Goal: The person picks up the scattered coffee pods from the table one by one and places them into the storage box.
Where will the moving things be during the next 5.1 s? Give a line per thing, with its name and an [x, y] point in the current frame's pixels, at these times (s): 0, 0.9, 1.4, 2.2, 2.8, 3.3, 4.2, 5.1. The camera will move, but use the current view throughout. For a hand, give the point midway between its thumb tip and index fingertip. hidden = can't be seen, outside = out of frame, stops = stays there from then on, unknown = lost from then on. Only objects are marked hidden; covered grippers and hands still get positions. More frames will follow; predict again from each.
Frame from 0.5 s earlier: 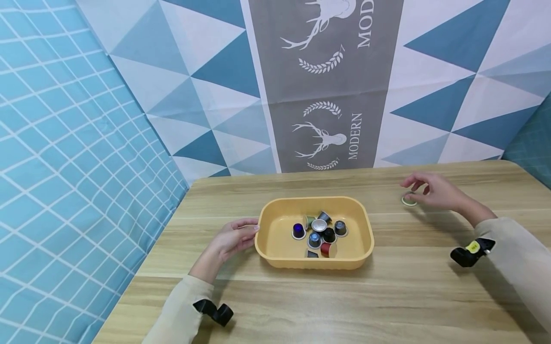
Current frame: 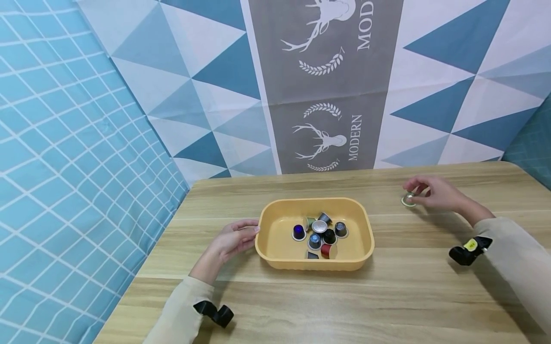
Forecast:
light green coffee pod: [409, 200] [405, 200] [399, 200] [394, 198] [389, 197] [373, 200] [350, 206] [319, 207]
right hand: [404, 196] [401, 201] [395, 201] [389, 200] [385, 202] [367, 205] [346, 209] [313, 210]

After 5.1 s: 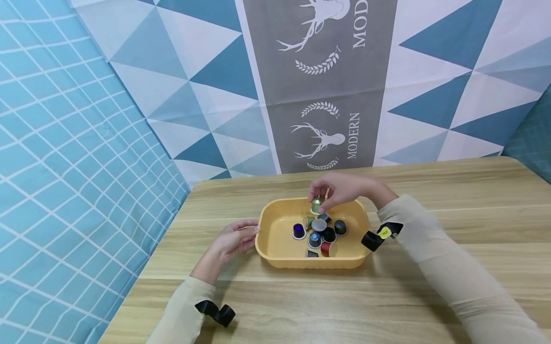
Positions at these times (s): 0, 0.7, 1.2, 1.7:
light green coffee pod: [317, 205] [305, 220] [300, 232] [297, 241]
right hand: [311, 208] [300, 222] [298, 235] [297, 235]

